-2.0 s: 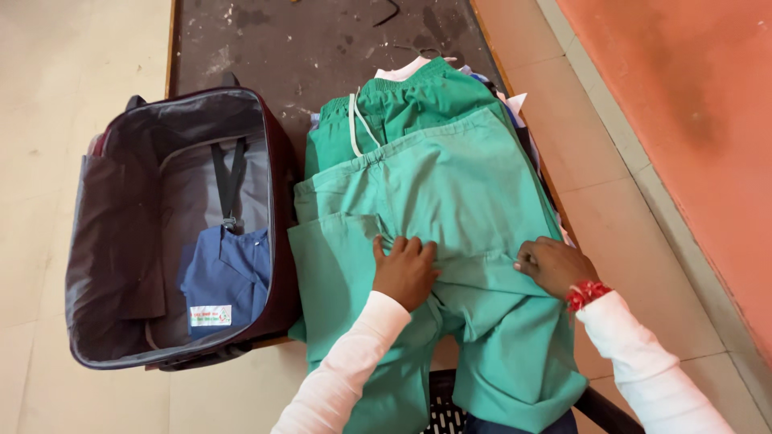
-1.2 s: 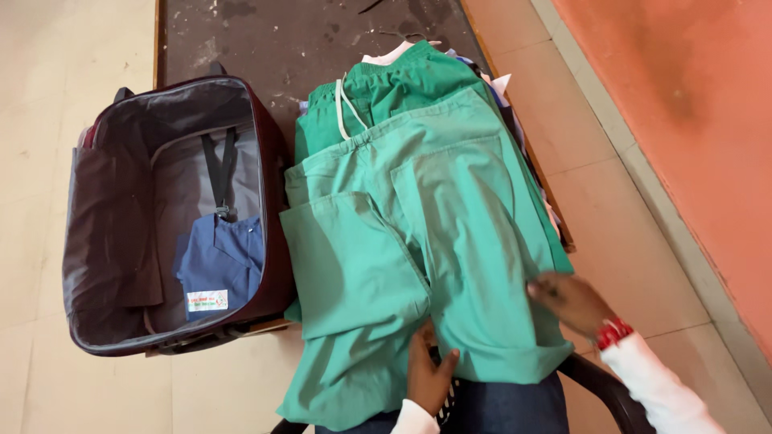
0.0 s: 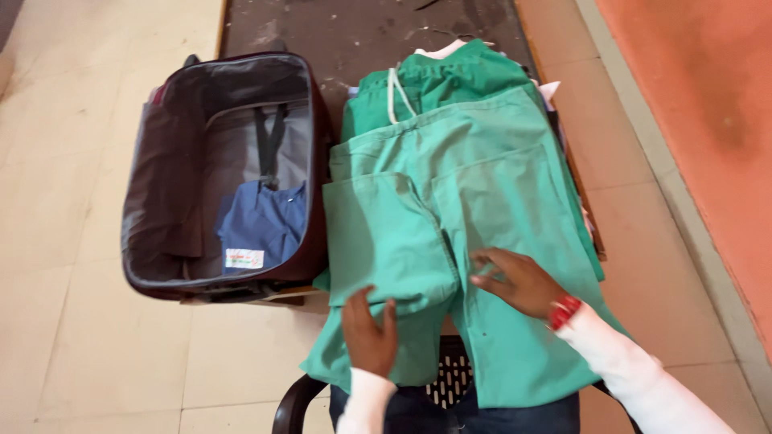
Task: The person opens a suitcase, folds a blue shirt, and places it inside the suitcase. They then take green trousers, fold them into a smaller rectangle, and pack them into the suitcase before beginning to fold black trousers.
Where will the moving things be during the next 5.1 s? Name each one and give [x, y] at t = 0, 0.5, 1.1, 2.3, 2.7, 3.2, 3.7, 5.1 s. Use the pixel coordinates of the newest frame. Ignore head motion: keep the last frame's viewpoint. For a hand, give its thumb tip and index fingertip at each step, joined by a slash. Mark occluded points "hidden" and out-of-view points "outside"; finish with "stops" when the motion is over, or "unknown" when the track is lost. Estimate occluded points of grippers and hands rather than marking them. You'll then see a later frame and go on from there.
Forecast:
light green drawstring trousers: [456, 241] [447, 253] [451, 246] [430, 254] [444, 246] [464, 249] [464, 242] [480, 249]
left hand: [393, 300]/[373, 286] [352, 375]/[323, 340] [322, 363]/[312, 334] [354, 402]/[339, 368] [422, 300]/[410, 268] [518, 158]/[554, 128] [544, 140]/[550, 140] [421, 171]/[402, 144]
right hand: [474, 279]/[475, 256] [425, 202]/[432, 174] [433, 347]/[435, 344] [530, 335]/[533, 311] [599, 325]/[604, 325] [607, 355]/[604, 353] [609, 374]/[603, 368] [652, 366]/[652, 339]

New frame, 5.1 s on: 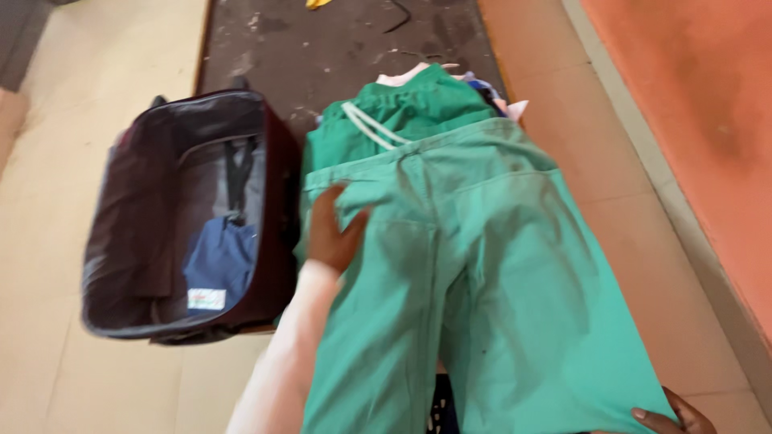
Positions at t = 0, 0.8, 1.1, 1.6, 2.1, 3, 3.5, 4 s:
light green drawstring trousers: [456, 277] [441, 277] [429, 283] [423, 291] [453, 286] [455, 269] [510, 286] [505, 286]
left hand: [366, 213]/[345, 186] [308, 417]/[285, 398] [282, 428]/[271, 416] [303, 422]/[269, 379] [347, 260]/[316, 247] [341, 215]/[316, 199] [568, 190]/[530, 141] [481, 418]/[448, 382]
right hand: [637, 406]/[639, 374] outside/[338, 426] outside outside outside outside [646, 417]/[634, 399] [608, 402]/[585, 388]

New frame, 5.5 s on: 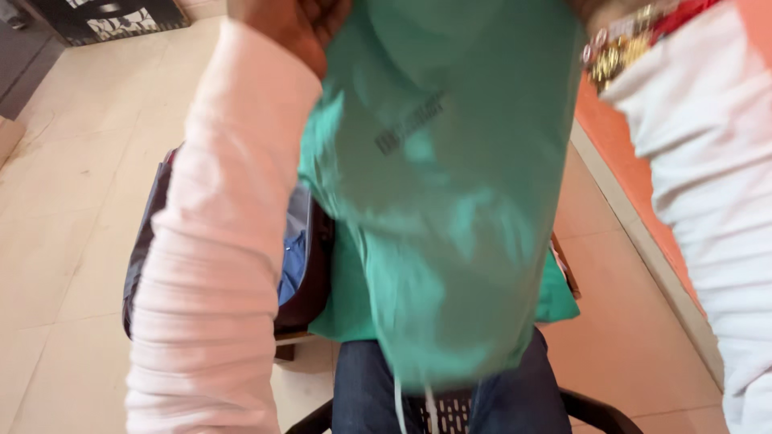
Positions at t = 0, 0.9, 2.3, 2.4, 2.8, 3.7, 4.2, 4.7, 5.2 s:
light green drawstring trousers: [440, 181] [436, 257] [435, 252] [437, 255] [443, 254] [419, 212] [428, 228] [426, 237] [426, 236]
left hand: outside [406, 359]/[410, 371] [416, 351]/[381, 342] [419, 355]/[399, 345] [415, 372]/[424, 370] [412, 306]/[393, 274] [402, 339]/[417, 309] [387, 291]/[375, 294] [386, 275]/[368, 274]
right hand: outside [522, 323]/[524, 315] [534, 334]/[532, 330] [538, 331]/[532, 331] [550, 331]/[544, 335] [472, 271]/[467, 235] [513, 289]/[481, 275] [500, 240]/[489, 236] [477, 228]/[479, 216]

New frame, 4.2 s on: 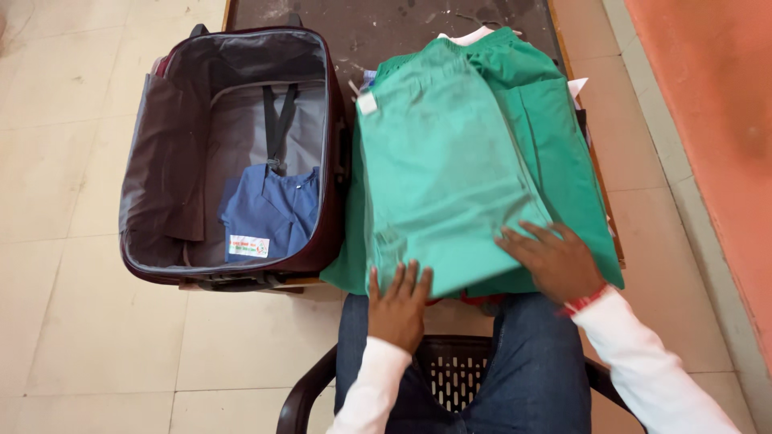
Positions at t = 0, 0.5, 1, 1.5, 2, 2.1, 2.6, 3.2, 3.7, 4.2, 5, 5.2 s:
light green drawstring trousers: [444, 181] [441, 192] [440, 189] [449, 199] [445, 215] [442, 211] [438, 203] [441, 203] [438, 205] [454, 205] [455, 220] [454, 219]
left hand: [407, 302]/[426, 270] [394, 251]/[380, 252] [391, 231]/[372, 228] [410, 284]/[414, 263] [382, 230]/[371, 228] [383, 219]/[370, 221] [422, 240]/[399, 217] [450, 255]/[431, 216] [451, 252]/[431, 216] [444, 254]/[436, 224] [417, 282]/[410, 284] [404, 273]/[402, 276]
right hand: [536, 255]/[501, 238] [529, 200]/[516, 195] [499, 183]/[504, 169] [537, 229]/[516, 222] [492, 167]/[499, 159] [478, 158]/[487, 150] [470, 179]/[469, 152] [455, 201]/[455, 161] [455, 200]/[456, 161] [473, 245]/[500, 213] [501, 216]/[508, 200] [506, 215]/[511, 202]

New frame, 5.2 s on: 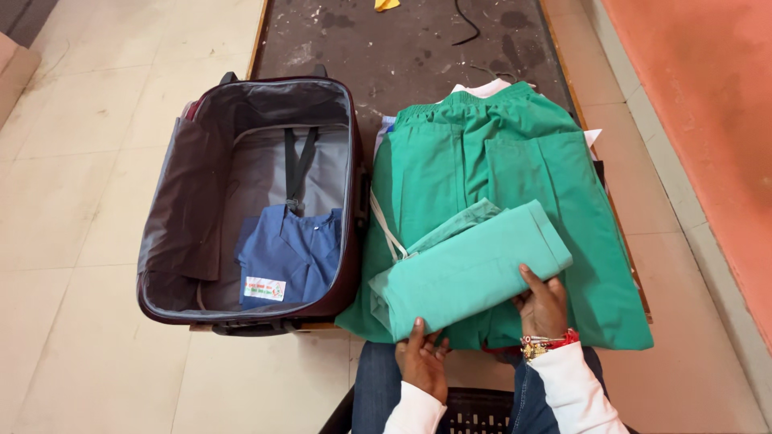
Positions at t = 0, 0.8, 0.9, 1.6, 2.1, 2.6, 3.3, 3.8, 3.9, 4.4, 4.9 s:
light green drawstring trousers: [470, 268] [466, 271] [466, 272] [469, 274] [459, 281] [362, 244] [491, 293] [488, 291] [490, 291] [482, 286] [346, 280]
left hand: [418, 321]/[415, 322] [421, 322]/[415, 322] [421, 322]/[416, 324] [412, 319]/[404, 309] [383, 316]/[376, 294] [264, 273]/[262, 247] [411, 298]/[407, 290] [424, 284]/[416, 269] [425, 285]/[418, 271] [410, 294]/[406, 277] [265, 293]/[257, 270]
right hand: [524, 267]/[529, 253] [521, 274]/[525, 259] [521, 274]/[525, 259] [531, 271]/[530, 258] [535, 269]/[534, 252] [474, 243]/[467, 223] [567, 293]/[567, 286] [545, 275]/[547, 260] [545, 277]/[548, 261] [546, 277]/[548, 259] [425, 262]/[429, 241]

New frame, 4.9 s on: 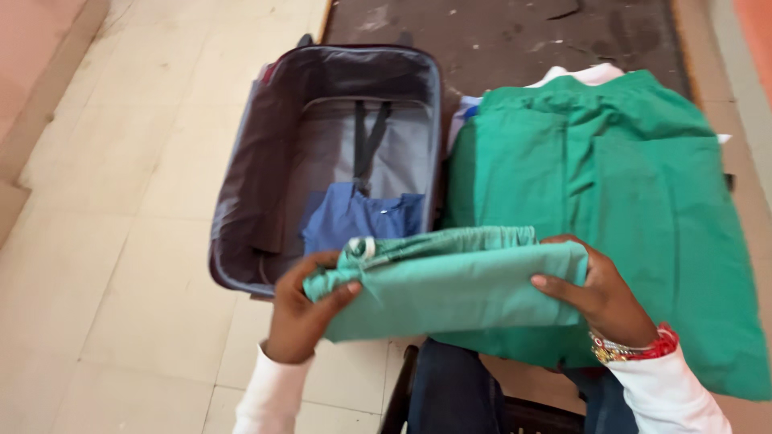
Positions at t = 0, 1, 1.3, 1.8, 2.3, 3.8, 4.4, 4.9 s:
light green drawstring trousers: [446, 286] [353, 122] [362, 127] stops
dark green elastic-waist trousers: [591, 211] [591, 211] [591, 211] [591, 211] [591, 211] [595, 268] [555, 240] [547, 244]
left hand: [357, 287]/[348, 261] [352, 134]/[317, 105] [345, 123]/[320, 108] [420, 198]/[412, 165] [502, 396]/[514, 350] [526, 411]/[533, 389] [730, 183]/[682, 145] [705, 146]/[682, 139]
right hand: [534, 277]/[534, 252] [410, 188]/[406, 172] [419, 190]/[413, 176] [438, 227]/[439, 186] [674, 370]/[714, 333] [737, 402]/[754, 398] [689, 391]/[711, 368] [680, 403]/[695, 387]

